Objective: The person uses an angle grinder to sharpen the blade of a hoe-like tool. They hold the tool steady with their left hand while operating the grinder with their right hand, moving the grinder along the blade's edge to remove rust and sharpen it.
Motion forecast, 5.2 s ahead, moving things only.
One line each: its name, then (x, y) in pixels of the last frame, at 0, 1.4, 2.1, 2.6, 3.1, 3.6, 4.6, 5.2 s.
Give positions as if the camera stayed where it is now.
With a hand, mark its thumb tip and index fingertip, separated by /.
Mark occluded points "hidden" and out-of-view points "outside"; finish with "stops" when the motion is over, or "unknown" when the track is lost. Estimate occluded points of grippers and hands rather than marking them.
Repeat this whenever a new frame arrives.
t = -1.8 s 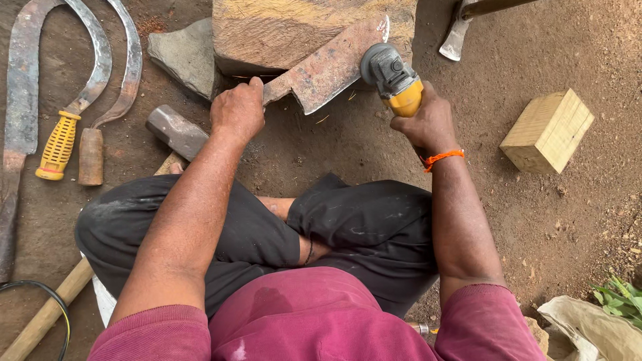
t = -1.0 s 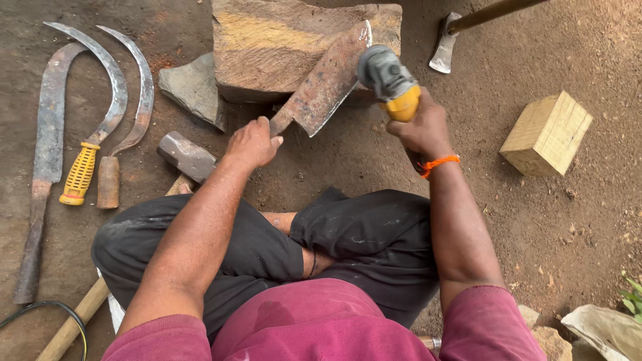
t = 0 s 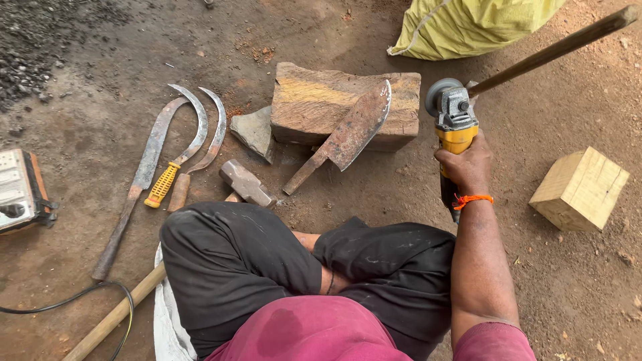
yellow angle grinder: (456, 135) (441, 135) (425, 143) (416, 145) (413, 137) (403, 132) (401, 146) (391, 149)
left hand: (339, 122)/(311, 53) (371, 39)/outside (295, 183)/(290, 172) (283, 172)/(277, 158) (279, 161)/(278, 154) stops
right hand: (436, 150)/(460, 129) (427, 153)/(450, 133) (414, 160)/(432, 137) (410, 162)/(422, 136) (408, 156)/(418, 133) (396, 157)/(412, 132) (393, 169)/(408, 143) (385, 173)/(398, 147)

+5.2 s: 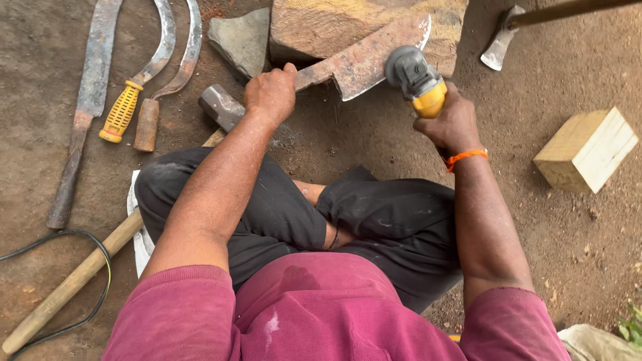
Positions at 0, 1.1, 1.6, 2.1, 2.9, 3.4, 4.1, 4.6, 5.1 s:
rusty cleaver with metal handle: (362, 62) (363, 58) (358, 54) (352, 51) (359, 54) (360, 52) (358, 54) stops
yellow angle grinder: (426, 96) (396, 116) (393, 108) (390, 105) (401, 101) (410, 98) (410, 102) (399, 105) (400, 111)
right hand: (414, 125)/(434, 94) (396, 135)/(408, 103) (391, 131)/(404, 101) (389, 132)/(402, 97) (397, 132)/(414, 95) (404, 127)/(420, 96) (405, 128)/(424, 98) (396, 133)/(411, 102) (389, 132)/(401, 98)

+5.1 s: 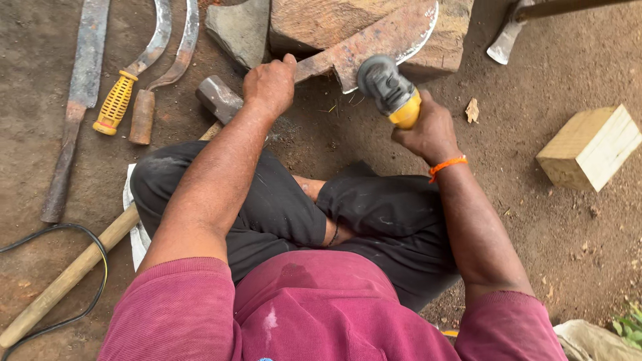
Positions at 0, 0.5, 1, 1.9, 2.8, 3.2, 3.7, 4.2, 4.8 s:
yellow angle grinder: (401, 106) (384, 105) (421, 91) (394, 92) (404, 85) (453, 62) (451, 60) (475, 50) (471, 52)
left hand: (277, 81)/(280, 68) (277, 80)/(280, 68) (278, 79)/(280, 68) (280, 81)/(282, 68) (278, 89)/(281, 73) (265, 88)/(271, 73) stops
right hand: (389, 128)/(403, 93) (386, 133)/(400, 101) (407, 115)/(431, 82) (397, 123)/(408, 92) (403, 118)/(419, 80) (437, 95)/(460, 59) (441, 95)/(462, 56) (462, 84)/(475, 59) (462, 80)/(475, 52)

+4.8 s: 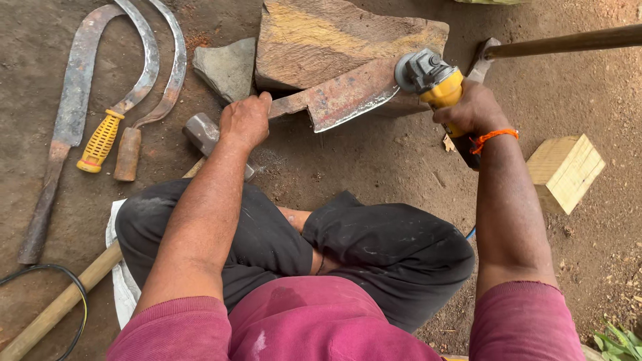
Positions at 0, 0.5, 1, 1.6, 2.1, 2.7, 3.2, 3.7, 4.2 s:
yellow angle grinder: (442, 90) (440, 73) (429, 104) (423, 116) (428, 106) (417, 120) (415, 124) (369, 136) (409, 111)
right hand: (436, 114)/(446, 90) (431, 109)/(448, 83) (422, 124)/(439, 87) (419, 136)/(435, 103) (416, 135)/(434, 108) (410, 148)/(425, 116) (403, 144)/(418, 117) (369, 160)/(379, 126) (394, 140)/(415, 109)

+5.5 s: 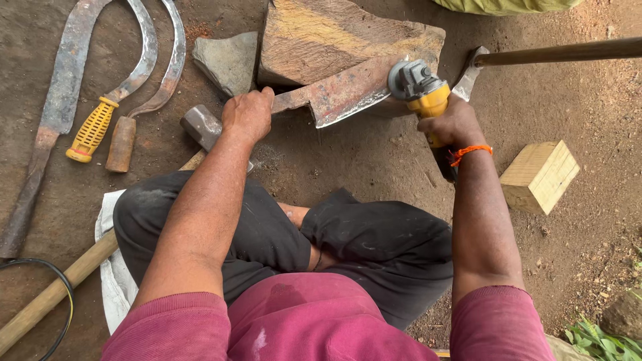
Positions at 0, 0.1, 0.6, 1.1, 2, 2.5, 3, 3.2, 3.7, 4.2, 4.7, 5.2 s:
rusty cleaver with metal handle: (344, 91) (345, 92) (346, 94) (346, 97) (361, 123) stops
yellow angle grinder: (429, 100) (431, 103) (438, 91) (455, 134) (459, 137) (452, 129) (450, 127) (446, 129) (446, 128) (445, 129) (442, 126) (449, 132)
left hand: (259, 114)/(262, 104) (257, 114)/(262, 105) (258, 115)/(262, 105) (263, 116)/(263, 103) (329, 193)/(321, 187) (325, 194)/(320, 189) (325, 193)/(320, 189) (324, 193)/(320, 189) (323, 191)/(316, 185) stops
right hand: (423, 129)/(436, 105) (423, 130)/(435, 107) (433, 119)/(436, 102) (440, 151)/(449, 133) (440, 150)/(458, 135) (435, 145)/(449, 128) (432, 144)/(447, 127) (429, 144)/(445, 126) stops

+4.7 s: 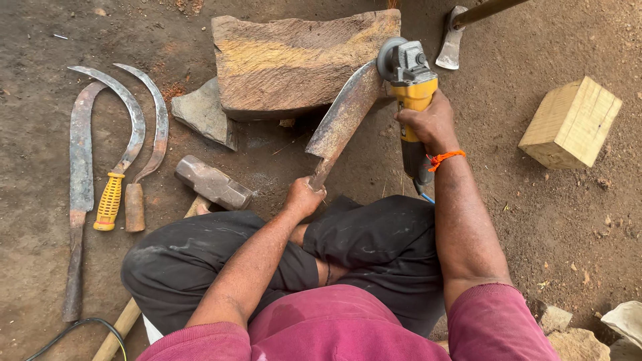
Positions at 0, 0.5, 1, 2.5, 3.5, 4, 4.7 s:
rusty cleaver with metal handle: (342, 118) (346, 119) (344, 118) (346, 119) (347, 115) (364, 96) (365, 93)
yellow angle grinder: (415, 93) (425, 97) (421, 96) (409, 99) (422, 96) (361, 138) (365, 134)
right hand: (403, 116)/(415, 93) (405, 116)/(416, 94) (404, 118)/(418, 95) (393, 123)/(414, 92) (402, 114)/(421, 89) (364, 158)/(368, 123) (365, 160)/(373, 121)

